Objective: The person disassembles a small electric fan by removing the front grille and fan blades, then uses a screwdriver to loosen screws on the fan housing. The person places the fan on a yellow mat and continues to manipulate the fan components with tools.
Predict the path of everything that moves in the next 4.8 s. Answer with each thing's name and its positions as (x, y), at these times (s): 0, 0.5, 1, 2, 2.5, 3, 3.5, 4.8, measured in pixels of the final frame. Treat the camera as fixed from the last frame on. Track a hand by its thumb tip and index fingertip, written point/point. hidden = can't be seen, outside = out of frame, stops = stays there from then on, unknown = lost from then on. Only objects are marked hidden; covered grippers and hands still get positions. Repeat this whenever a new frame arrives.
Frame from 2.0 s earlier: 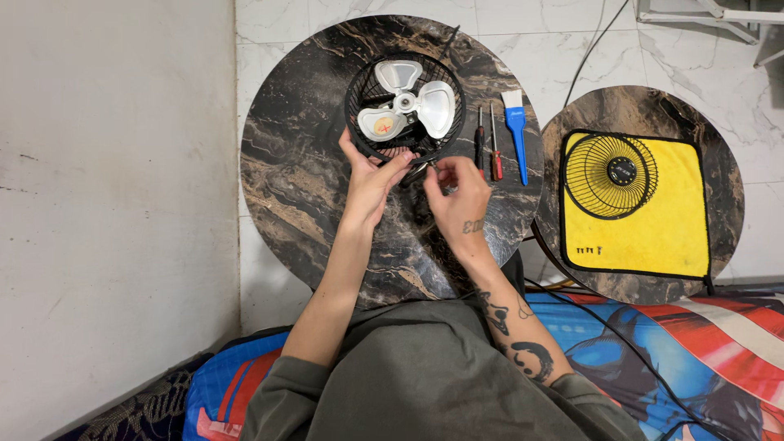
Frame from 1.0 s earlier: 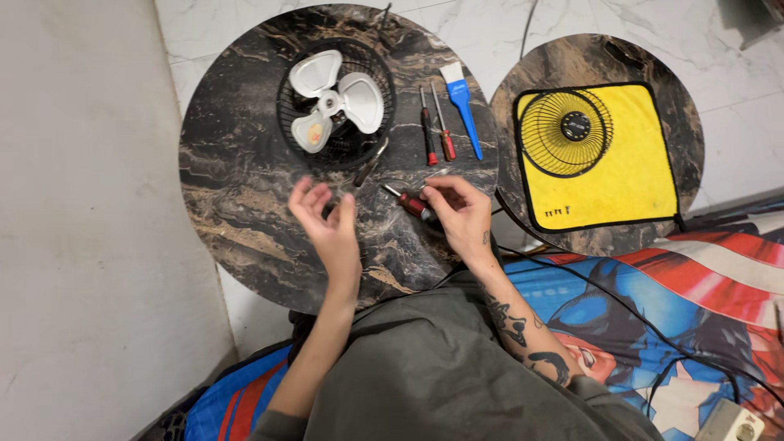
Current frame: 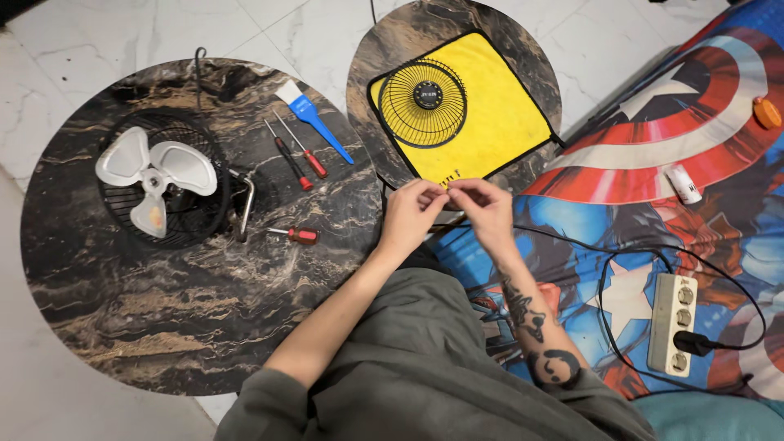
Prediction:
small dark screw: (446, 189) (465, 165) (463, 165) (470, 170) stops
left hand: (445, 197)/(440, 192) (456, 188)/(448, 155) (455, 187)/(449, 157) (448, 187)/(400, 139) (451, 199)/(398, 137) (411, 165)/(411, 133) (417, 168)/(415, 138) (145, 273)/(123, 262)
right hand: (455, 193)/(453, 186) (471, 166)/(469, 159) (468, 164)/(466, 157) (482, 124)/(506, 94) (539, 129)/(563, 120) (553, 138)/(559, 136) (554, 134)/(554, 130) (301, 169)/(302, 139)

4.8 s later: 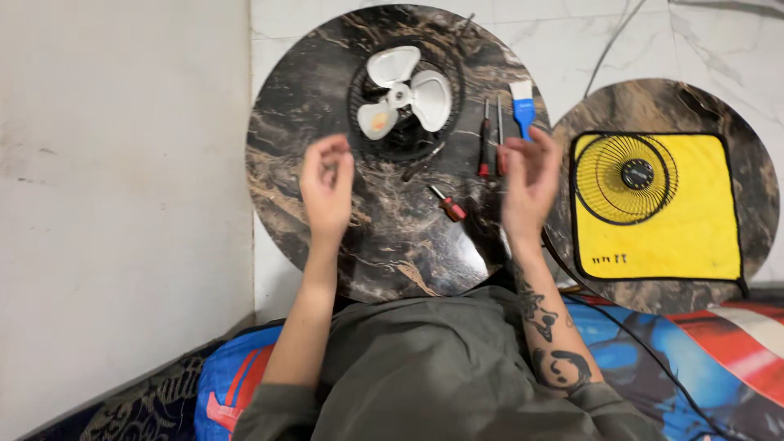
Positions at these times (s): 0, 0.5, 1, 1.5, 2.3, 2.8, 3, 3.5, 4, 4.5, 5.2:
small black fan with silver blades: (403, 99) (391, 106) (391, 102) (395, 103) (394, 103) (394, 105) (386, 110) (386, 112) (380, 50) (389, 80) (387, 111)
bent chrome fan stand: (431, 153) (431, 153) (410, 171) (414, 161) (414, 162) (415, 164) (429, 151) (432, 157) (396, 129) (381, 170) (386, 185)
left hand: (349, 156)/(342, 139) (349, 120)/(345, 100) (333, 110)/(343, 91) (337, 110)/(344, 96) (337, 113)/(343, 102) (339, 115)/(345, 102) (333, 118)/(341, 108) (331, 126)/(338, 110) (319, 70)/(323, 51) (333, 70)/(342, 59) (338, 121)/(340, 105)
right hand: (512, 153)/(529, 130) (441, 141)/(444, 121) (418, 161)/(441, 124) (407, 166)/(404, 165) (406, 167)/(404, 167) (408, 164)/(407, 170) (420, 159)/(416, 158) (423, 162)/(423, 153) (415, 176)/(410, 176) (420, 220)/(415, 220) (422, 225)/(419, 224)

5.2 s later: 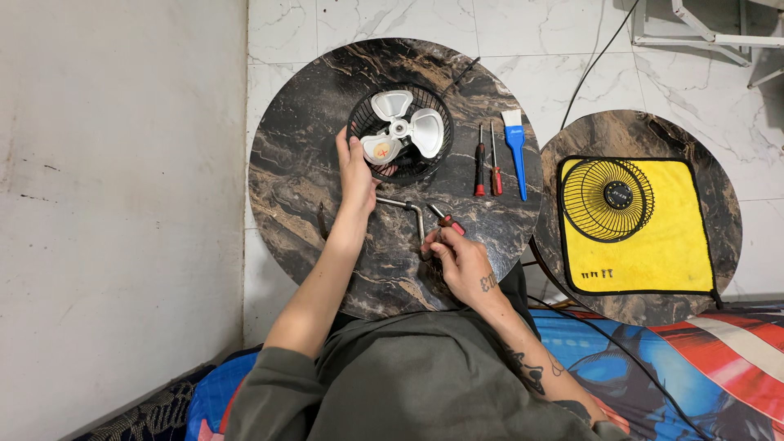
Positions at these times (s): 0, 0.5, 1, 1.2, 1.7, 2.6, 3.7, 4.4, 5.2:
bent chrome fan stand: (392, 202) (389, 203) (383, 201) (380, 202) (386, 205) (671, 228) (613, 128) (601, 132) (598, 133)
left hand: (352, 138)/(354, 123) (361, 150)/(354, 135) (322, 232)/(291, 205) (329, 237)/(313, 215) (333, 257)/(331, 247) (632, 199)/(639, 189) (594, 154)/(587, 150) (583, 164)/(575, 157) (582, 163)/(578, 157)
right hand: (435, 243)/(431, 243) (432, 244)/(428, 240) (428, 262)/(441, 233) (428, 268)/(438, 240) (444, 263)/(445, 254) (663, 301)/(663, 298) (678, 160)/(679, 155) (665, 165)/(670, 160) (665, 167)/(672, 163)

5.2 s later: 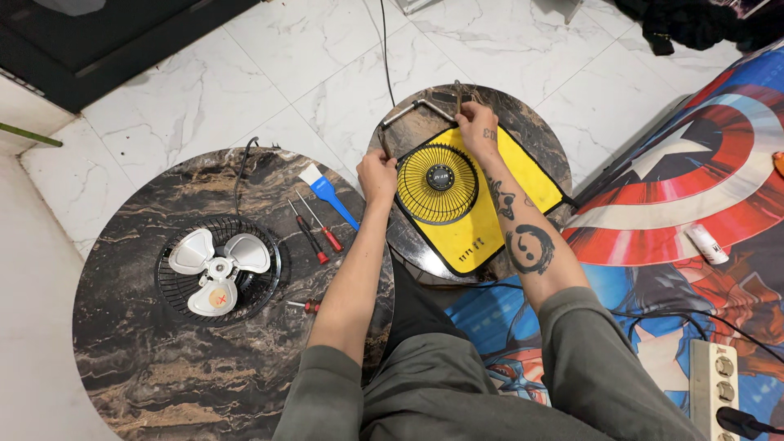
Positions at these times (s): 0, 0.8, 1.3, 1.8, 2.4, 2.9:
small black fan with silver blades: (219, 269) (219, 269) (219, 269) (203, 277) (225, 305) (222, 309)
bent chrome fan stand: (403, 113) (409, 98) stops
left hand: (393, 160)/(387, 156) (301, 258)/(291, 221) (136, 316)/(91, 310) (168, 315)/(146, 292) (183, 336)/(175, 313) (204, 340)/(163, 324)
right hand: (459, 115)/(463, 107) (403, 136)/(407, 128) (215, 254)/(221, 203) (232, 246)/(234, 218) (258, 289)/(261, 262) (264, 293)/(267, 262)

